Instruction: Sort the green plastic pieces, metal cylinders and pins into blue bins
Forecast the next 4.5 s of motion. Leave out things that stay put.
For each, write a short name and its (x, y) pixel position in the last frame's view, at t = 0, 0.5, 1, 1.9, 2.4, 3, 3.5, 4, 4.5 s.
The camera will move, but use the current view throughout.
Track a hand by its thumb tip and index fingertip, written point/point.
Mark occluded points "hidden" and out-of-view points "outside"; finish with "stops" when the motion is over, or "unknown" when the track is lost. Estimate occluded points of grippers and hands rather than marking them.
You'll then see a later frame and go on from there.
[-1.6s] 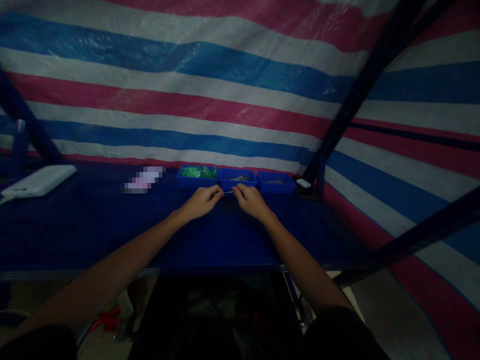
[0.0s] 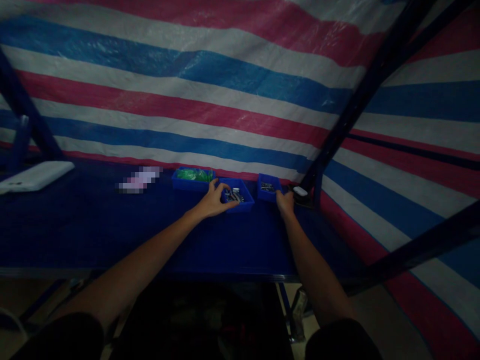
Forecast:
blue plastic bin: (235, 195) (236, 191) (232, 189) (234, 191) (233, 187) stops
blue plastic bin: (269, 188) (265, 190) (260, 189) (262, 190) (259, 189) (254, 189) (252, 188) stops
bunch of thin metal pins: (268, 187) (262, 191) (257, 192) (258, 193) (255, 191) hidden hidden hidden hidden
left hand: (236, 204)/(230, 192) (228, 197)/(226, 193) (226, 194)/(226, 193) (224, 197)/(226, 196) (224, 191)/(229, 188) (225, 193)/(231, 190) (231, 198)/(240, 195) (233, 203)/(241, 196) (238, 204)/(229, 180)
right hand: (279, 191)/(282, 191) (280, 185)/(279, 185) (275, 186)/(274, 183) (277, 186)/(276, 185) (263, 186)/(267, 182) (249, 188)/(260, 183) (245, 191)/(256, 183) (245, 191)/(253, 183) (249, 194)/(255, 185)

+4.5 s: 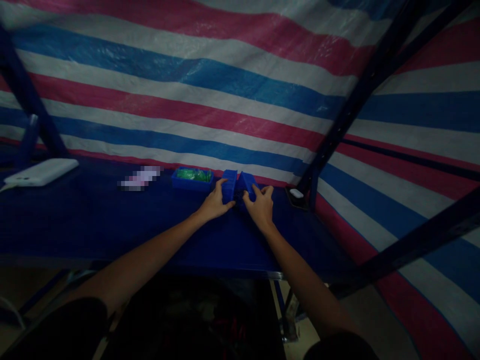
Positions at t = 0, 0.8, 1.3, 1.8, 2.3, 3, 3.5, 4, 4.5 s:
blue plastic bin: (229, 185) (226, 188) (226, 188) (226, 188) (227, 186) (239, 176) (233, 175) (235, 177) (237, 179)
blue plastic bin: (247, 186) (254, 191) (255, 191) (259, 190) (266, 191) (267, 194) (266, 192) (270, 188) (286, 170)
bunch of thin metal pins: hidden (248, 198) (246, 201) (252, 203) (258, 203) (261, 208) stops
left hand: (235, 203)/(227, 180) (225, 204)/(216, 184) (226, 204)/(215, 185) (220, 203)/(215, 183) (216, 199)/(215, 180) (230, 179)/(228, 165) (226, 175)/(222, 162) unknown
right hand: (246, 194)/(252, 185) (252, 201)/(272, 189) (253, 201)/(267, 190) (263, 200)/(275, 190) (276, 203)/(285, 186) (280, 204)/(284, 188) (279, 203)/(284, 188) (285, 200)/(291, 186) (302, 176)/(306, 171)

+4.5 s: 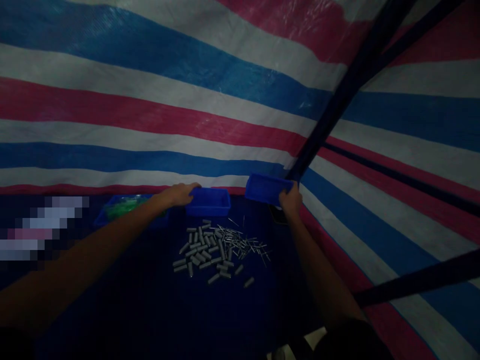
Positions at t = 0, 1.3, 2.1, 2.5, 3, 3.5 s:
blue plastic bin: (131, 212) (131, 212) (131, 212) (131, 212) (144, 219) (139, 221)
blue plastic bin: (208, 202) (199, 210) stops
blue plastic bin: (269, 190) (243, 210) (243, 210) (242, 210) (245, 217) (245, 217)
bunch of bagged green plastic pieces: (126, 207) (126, 207) (126, 207) (126, 207) (147, 212) (138, 216)
left hand: (193, 198)/(202, 189) (183, 202)/(190, 192) (190, 207)/(191, 205) (190, 207)/(191, 205) (136, 242)/(151, 198) (132, 241)/(137, 194)
right hand: (286, 190)/(289, 183) (263, 209)/(265, 201) (261, 207)/(262, 203) (260, 205)/(261, 202) (267, 209)/(270, 194) (235, 216)/(235, 209)

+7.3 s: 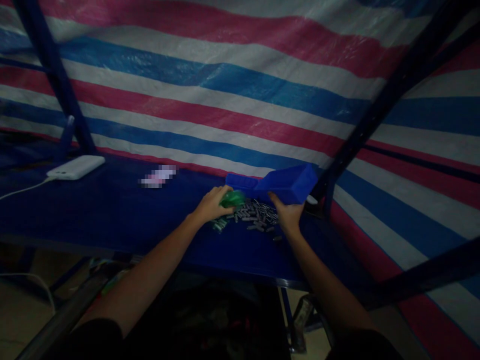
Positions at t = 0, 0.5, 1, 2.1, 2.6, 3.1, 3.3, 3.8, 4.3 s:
blue plastic bin: hidden (273, 180) hidden (204, 175) (210, 175) (206, 174) stops
bunch of bagged green plastic pieces: (231, 203) (247, 216) (232, 213) stops
left hand: (235, 207)/(234, 191) (239, 228)/(255, 200) (221, 209)/(228, 181) (195, 185)/(211, 167) (216, 186)/(225, 171) (223, 191)/(228, 173) (224, 190)/(228, 172) stops

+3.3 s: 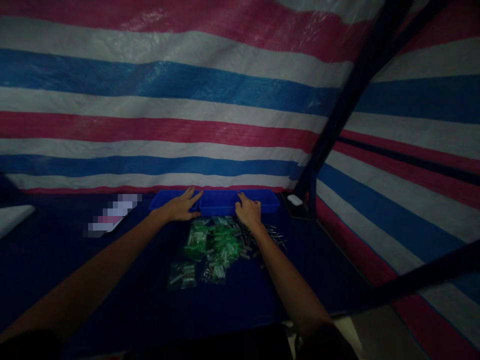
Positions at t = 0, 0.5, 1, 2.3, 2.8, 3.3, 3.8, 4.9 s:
blue plastic bin: (221, 203) (217, 204) (217, 210) (214, 211) stops
small clear bag of parts: hidden hidden hidden hidden hidden hidden (183, 230) (205, 214)
left hand: (199, 215)/(200, 192) (201, 213)/(200, 193) (201, 213)/(203, 193) (205, 212)/(206, 189) (195, 237)/(193, 234) (194, 247)/(192, 244) (181, 218)/(179, 221) (201, 216)/(201, 213)
right hand: (238, 202)/(236, 195) (236, 204)/(235, 196) (236, 205)/(236, 197) (236, 205)/(236, 196) (216, 217)/(215, 218) (208, 228)/(202, 223) (208, 232)/(201, 228) (207, 228)/(205, 222)

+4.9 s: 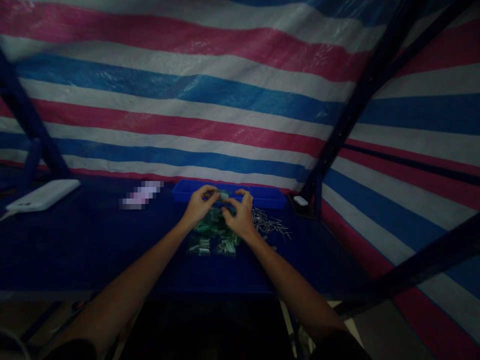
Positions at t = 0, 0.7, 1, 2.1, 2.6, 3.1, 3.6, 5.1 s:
small bag of green pieces: hidden hidden hidden (223, 199) (219, 193) (219, 195) (223, 191) (169, 216)
left hand: (220, 195)/(219, 195) (221, 193)/(217, 205) (203, 186)/(209, 196) (217, 200)/(218, 200) (209, 187)/(217, 198) (215, 195)/(218, 193) (221, 199)/(225, 196) (172, 226)/(177, 214)
right hand: (224, 207)/(222, 203) (230, 206)/(220, 198) (230, 204)/(229, 188) (230, 190)/(227, 206) (225, 199)/(221, 198) (225, 193)/(223, 203) (230, 193)/(225, 195) (227, 198)/(224, 197)

